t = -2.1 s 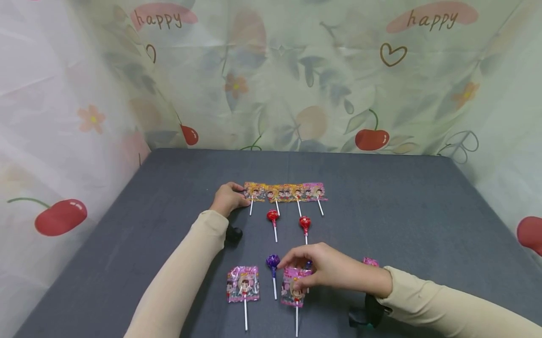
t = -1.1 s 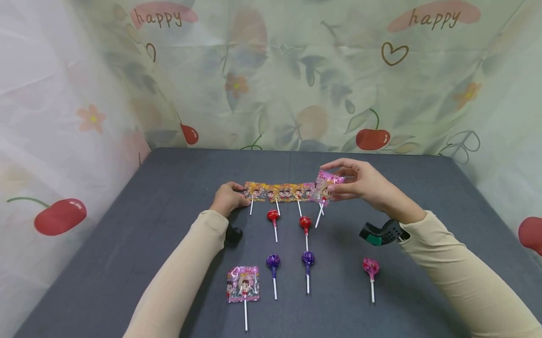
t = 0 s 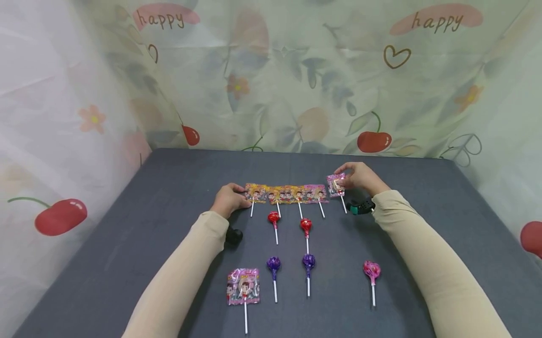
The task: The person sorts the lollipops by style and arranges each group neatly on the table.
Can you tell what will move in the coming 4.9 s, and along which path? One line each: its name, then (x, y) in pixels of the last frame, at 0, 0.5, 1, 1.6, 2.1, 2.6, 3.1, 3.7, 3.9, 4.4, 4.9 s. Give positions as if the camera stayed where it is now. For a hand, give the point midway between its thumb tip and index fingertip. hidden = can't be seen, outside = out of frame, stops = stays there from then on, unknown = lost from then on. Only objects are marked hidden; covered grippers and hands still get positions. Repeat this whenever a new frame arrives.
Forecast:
right hand: (334, 178) (334, 185) (335, 185) (337, 186) (337, 186) (336, 183) (297, 174) (246, 247) (243, 264) (242, 277) (246, 275)

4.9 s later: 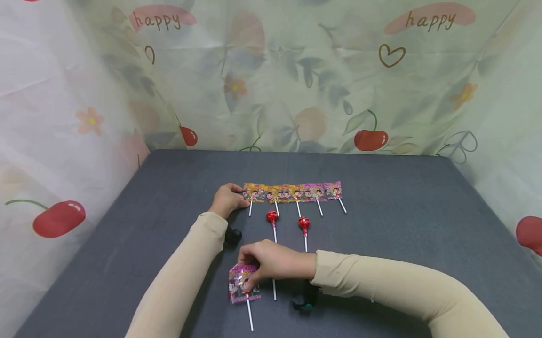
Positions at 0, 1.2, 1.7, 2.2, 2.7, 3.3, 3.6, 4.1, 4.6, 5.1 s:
lollipop in pink square packet: (245, 286) (274, 219) (321, 181) (349, 182) (357, 189) (357, 193) stops
right hand: (245, 274) (274, 209) (320, 169) (346, 170) (354, 179) (353, 185) stops

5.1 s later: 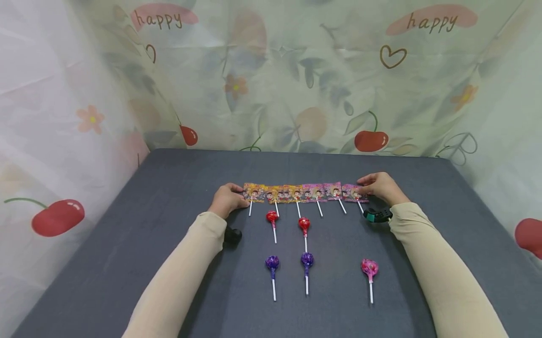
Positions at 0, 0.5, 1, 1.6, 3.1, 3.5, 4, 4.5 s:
red round lollipop: (273, 222) (273, 222) (273, 221) (272, 222) (280, 235) stops
left hand: (247, 197) (251, 186) (273, 209) (274, 216) (282, 227) stops
right hand: (354, 186) (353, 187) (354, 186) (354, 186) (354, 186) (352, 178) (314, 181) (299, 219)

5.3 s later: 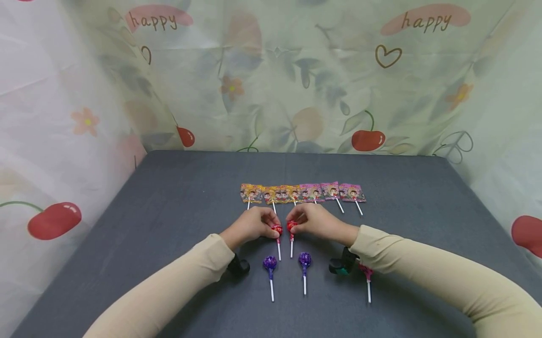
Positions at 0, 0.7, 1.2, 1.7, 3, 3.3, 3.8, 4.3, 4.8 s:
purple round lollipop: (305, 265) (305, 265) (305, 265) (305, 265) (304, 264) (304, 265) (301, 245) (300, 233) (299, 235)
right hand: (288, 224) (285, 227) (284, 228) (284, 228) (298, 252) (299, 256) (295, 238) (294, 225) (293, 228)

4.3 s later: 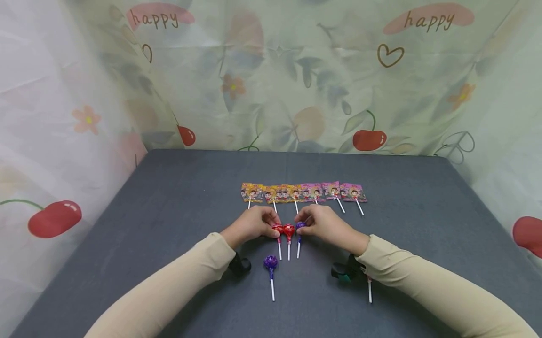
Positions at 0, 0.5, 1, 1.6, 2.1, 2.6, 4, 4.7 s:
purple round lollipop: (271, 269) (271, 269) (271, 269) (271, 269) (271, 269) (271, 268) (308, 227) (310, 235)
right hand: (295, 225) (294, 227) (293, 227) (294, 224) (282, 227) (268, 256) (306, 218) (307, 226)

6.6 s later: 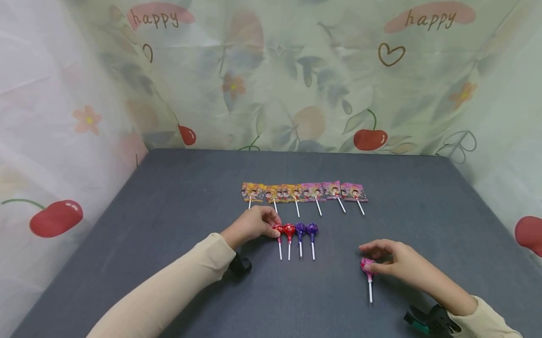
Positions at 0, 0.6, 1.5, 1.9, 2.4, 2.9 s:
pink round lollipop: (368, 270) (362, 260) (326, 230) (324, 233) (324, 233) hidden
right hand: (356, 255) (350, 249) (320, 220) (318, 224) (317, 224) unknown

